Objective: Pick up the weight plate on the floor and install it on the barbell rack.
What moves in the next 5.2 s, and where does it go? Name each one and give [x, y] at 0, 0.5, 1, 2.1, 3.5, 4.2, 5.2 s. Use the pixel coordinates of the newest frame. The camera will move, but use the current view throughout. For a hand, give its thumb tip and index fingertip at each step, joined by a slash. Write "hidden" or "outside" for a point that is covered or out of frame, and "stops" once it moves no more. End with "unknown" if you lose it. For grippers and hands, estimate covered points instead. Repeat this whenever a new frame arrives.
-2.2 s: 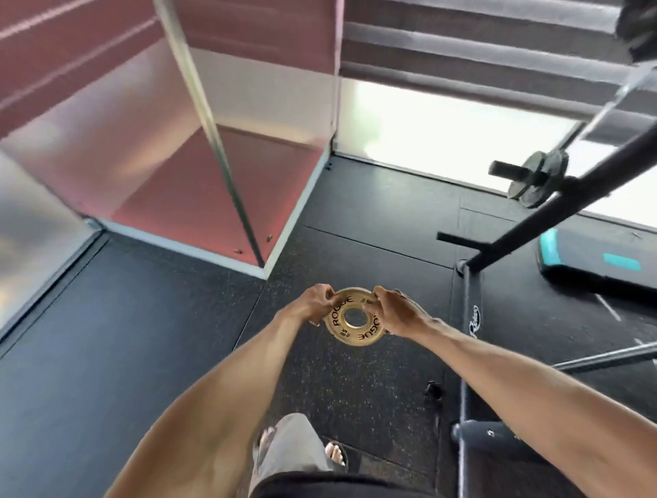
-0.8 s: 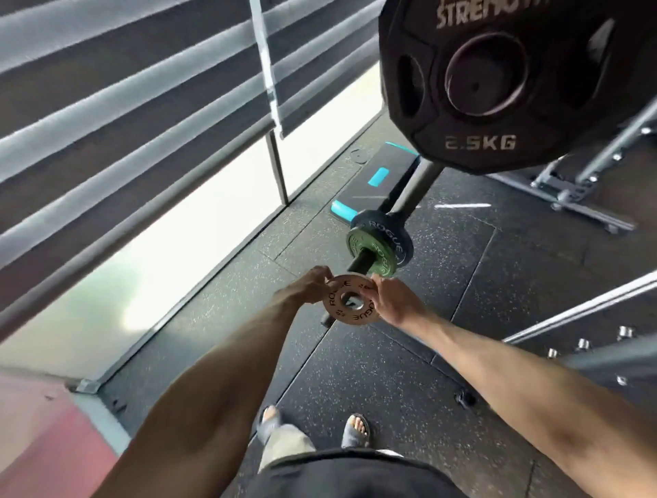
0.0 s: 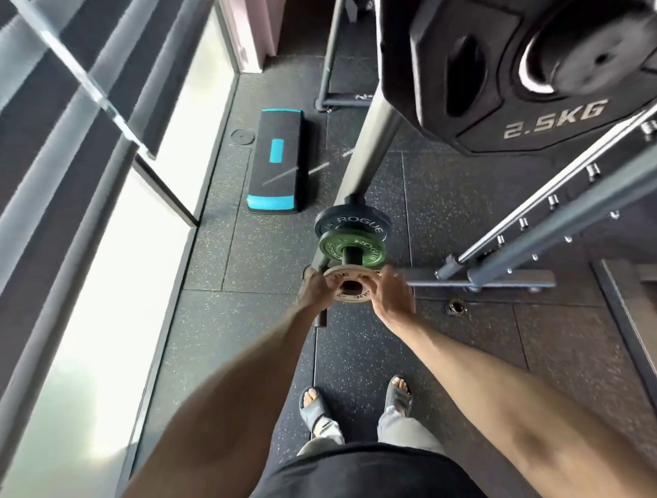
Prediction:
small tan Rogue weight plate: [351, 284] [354, 238] [355, 219] [351, 222] stops
black Hammer Strength 2.5 kg plate: [549, 62] [549, 62] [549, 62] [549, 62] [542, 27] [528, 3] [498, 33]
left hand: [341, 279]/[328, 275] [347, 241]/[344, 244] [349, 214]/[344, 223] outside outside outside [86, 87]/[94, 98]
right hand: [362, 278]/[377, 279] [361, 233]/[361, 252] [365, 217]/[367, 232] outside outside outside [145, 53]/[155, 61]

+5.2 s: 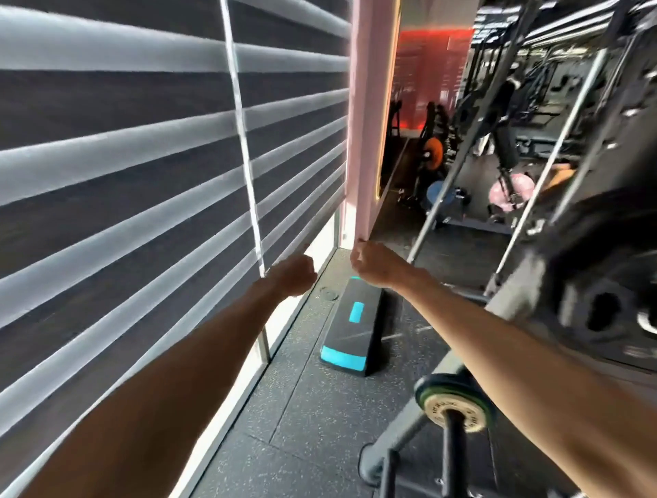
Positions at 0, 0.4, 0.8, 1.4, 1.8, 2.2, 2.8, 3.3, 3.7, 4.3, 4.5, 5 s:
left hand: [310, 269]/[307, 273] [302, 282]/[299, 285] [323, 264]/[321, 266] [337, 221]/[336, 224] [354, 197]/[354, 200] [375, 188]/[374, 191] [422, 177]/[423, 180] [449, 172]/[454, 180] [447, 175]/[449, 185] [447, 180]/[446, 187] stops
right hand: [355, 260]/[355, 263] [327, 279]/[330, 282] [335, 272]/[339, 273] [353, 223]/[354, 226] [364, 196]/[365, 200] [386, 189]/[385, 192] [418, 182]/[419, 186] [442, 169]/[439, 185] [440, 175]/[438, 186] stops

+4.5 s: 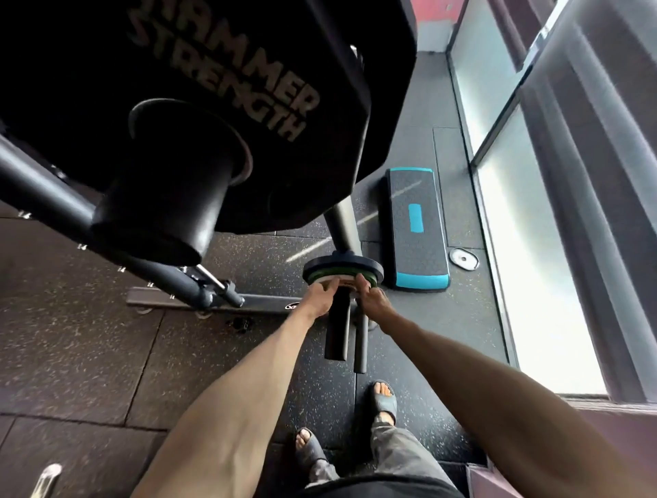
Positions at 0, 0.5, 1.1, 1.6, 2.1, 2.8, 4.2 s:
black Hammer Strength 2.5 kg plate: [195, 123] [195, 123] [195, 123] [195, 123] [199, 122] [231, 120] [244, 75]
left hand: [337, 277]/[332, 287] [336, 268]/[329, 279] [289, 257]/[285, 266] [61, 322]/[93, 309] [58, 204]/outside [96, 110]/outside [155, 141]/outside
right hand: [357, 273]/[353, 293] [356, 267]/[360, 290] [305, 285]/[319, 283] [150, 390]/[193, 342] [239, 142]/outside [294, 117]/outside [265, 95]/outside

